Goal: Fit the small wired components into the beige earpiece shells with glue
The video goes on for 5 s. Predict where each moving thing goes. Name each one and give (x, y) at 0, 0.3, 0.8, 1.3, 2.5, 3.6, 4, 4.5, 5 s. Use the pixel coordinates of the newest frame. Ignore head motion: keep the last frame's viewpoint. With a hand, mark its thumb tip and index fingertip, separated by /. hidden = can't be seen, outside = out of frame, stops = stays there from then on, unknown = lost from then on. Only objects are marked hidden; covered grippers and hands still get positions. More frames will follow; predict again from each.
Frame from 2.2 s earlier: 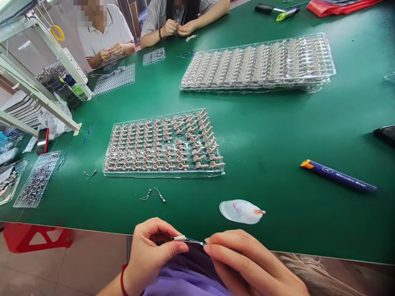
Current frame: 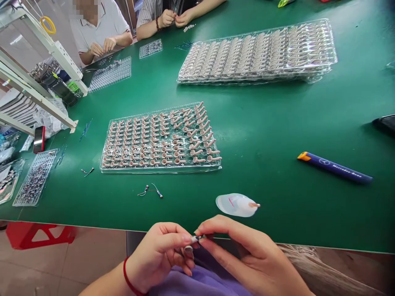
beige earpiece shell: (191, 243) (192, 245) (193, 248) (193, 249) (197, 250) (200, 253) (200, 253) (201, 254) (179, 218)
small wired component: (199, 238) (200, 239) (201, 241) (203, 242) (203, 247) hidden hidden hidden hidden
left hand: (193, 239)/(191, 245) (193, 239)/(191, 247) (194, 242)/(192, 248) (197, 243)/(190, 250) (202, 251)/(196, 255) (205, 257)/(202, 258) (204, 258)/(204, 257) (206, 258)/(207, 257) (172, 221)/(182, 219)
right hand: (205, 239)/(202, 240) (206, 238)/(203, 236) (201, 241)/(199, 239) (207, 241)/(204, 246) (207, 248)/(201, 250) (206, 252)/(196, 251) (207, 252)/(199, 252) (207, 251)/(199, 252) (223, 218)/(250, 194)

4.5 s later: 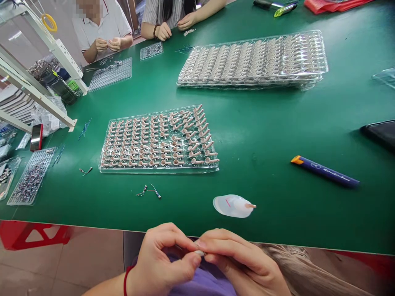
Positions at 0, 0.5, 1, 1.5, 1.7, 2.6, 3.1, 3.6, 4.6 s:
translucent glue bottle: (233, 206) (233, 206) (224, 237) (221, 243) (221, 243) (229, 206) (224, 207) stops
beige earpiece shell: (199, 253) (177, 219) (175, 213) (174, 212) (174, 213) (181, 241) (183, 247) (186, 245) (187, 244)
left hand: (203, 258)/(204, 257) (170, 221)/(180, 219) (170, 215)/(175, 214) (170, 215)/(176, 214) (170, 215)/(175, 214) (174, 242)/(179, 237) (186, 246)/(187, 254) (188, 242)/(189, 252) (187, 241)/(189, 248)
right hand: (205, 251)/(197, 251) (220, 219)/(247, 195) (219, 240)/(221, 221) (215, 246)/(212, 229) (214, 246)/(212, 228) (221, 215)/(229, 200) (200, 248)/(194, 250) (197, 245)/(189, 247) (197, 240)/(190, 249)

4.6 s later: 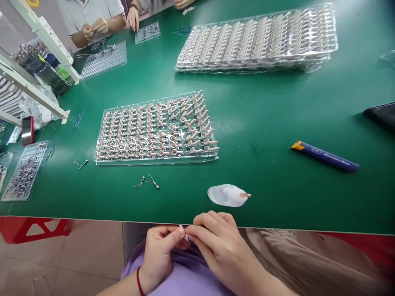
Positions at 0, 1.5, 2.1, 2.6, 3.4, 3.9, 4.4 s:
beige earpiece shell: (184, 233) (169, 121) hidden hidden hidden hidden hidden
beige earpiece shell: hidden hidden hidden (158, 137) (168, 221) (162, 217) (170, 221)
small wired component: (154, 183) (154, 183) (154, 183) (158, 192) (175, 225) (184, 224) hidden
left hand: (184, 230)/(187, 237) (155, 124)/(164, 127) (172, 130)/(167, 134) (156, 138)/(158, 139) (168, 225)/(165, 222) (164, 220)/(161, 211) (173, 226)/(169, 217)

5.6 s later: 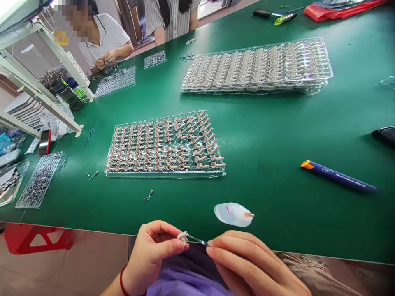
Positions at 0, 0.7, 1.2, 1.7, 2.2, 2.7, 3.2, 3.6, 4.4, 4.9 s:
translucent glue bottle: (233, 215) (233, 215) (233, 215) (233, 215) (233, 215) (233, 215) (230, 221) (229, 242) (226, 245) (239, 229)
beige earpiece shell: (183, 238) (190, 244) (194, 249) (197, 254) (198, 256) (193, 250) (176, 217) (176, 217) (177, 217) (178, 221)
small wired component: (200, 242) (201, 243) (204, 249) (203, 256) hidden hidden hidden hidden hidden hidden
left hand: (187, 247)/(180, 237) (189, 248)/(187, 245) (196, 252)/(190, 249) (201, 261)/(201, 259) (202, 264)/(201, 259) (195, 255)/(196, 252) (168, 222)/(178, 218) (169, 224)/(177, 219) (170, 224)/(178, 219) (171, 226)/(179, 223)
right hand: (225, 254)/(209, 258) (217, 245)/(209, 241) (210, 249)/(203, 243) (207, 253)/(204, 235) (208, 255)/(199, 257) (223, 256)/(217, 250) (221, 226)/(220, 202) (221, 246)/(223, 230) (217, 246)/(217, 230) (229, 234)/(231, 215)

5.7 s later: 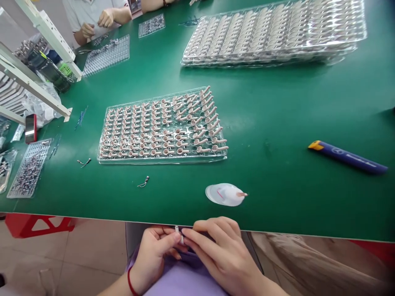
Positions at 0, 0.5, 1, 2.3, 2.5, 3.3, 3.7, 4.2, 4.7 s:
beige earpiece shell: (179, 234) (179, 234) (179, 233) (182, 228) (178, 185) (179, 122) hidden hidden hidden
beige earpiece shell: hidden hidden hidden hidden hidden hidden hidden (147, 164) (180, 227)
small wired component: (144, 182) (144, 182) (144, 182) (144, 182) (144, 182) (144, 182) (144, 182) (150, 196) (184, 228)
left hand: (182, 234)/(182, 238) (182, 233)/(182, 238) (182, 232)/(182, 239) (183, 236)/(183, 232) (174, 192)/(179, 191) (173, 126)/(174, 129) (177, 132)/(173, 136) (148, 159)/(152, 158) (184, 232)/(183, 224)
right hand: (194, 235)/(185, 235) (191, 232)/(182, 236) (191, 232)/(182, 236) (217, 227)/(222, 229) (214, 206)/(229, 184) (262, 196)/(287, 183) (176, 202)/(164, 201) (158, 193)/(153, 199) (192, 226)/(187, 232)

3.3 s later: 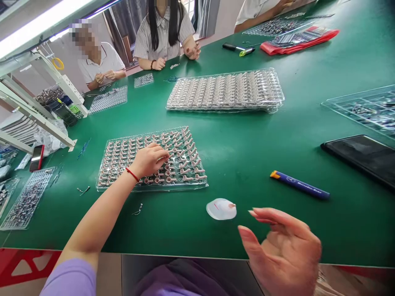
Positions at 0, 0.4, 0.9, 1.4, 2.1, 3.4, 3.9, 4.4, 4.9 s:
beige earpiece shell: hidden hidden (144, 192) (173, 256) (168, 252) (172, 256) (174, 256) (181, 260) (182, 261)
small wired component: (138, 210) (138, 210) (146, 224) (176, 256) (181, 254) (185, 253) (186, 255) (187, 259) (187, 258)
left hand: (166, 158)/(168, 160) (170, 163)/(167, 166) (145, 188)/(147, 187) (177, 261)/(176, 253) (166, 262)/(170, 261) (177, 263)/(172, 255) (177, 262)/(174, 257) (181, 264)/(180, 259) (180, 263)/(181, 261)
right hand: (241, 224)/(256, 212) (170, 230)/(159, 229) (154, 221)/(150, 227) (184, 255)/(180, 261) (189, 255)/(191, 264) (196, 260)/(195, 261) (199, 262)/(193, 262) (200, 261)/(192, 262) (198, 259)/(190, 264)

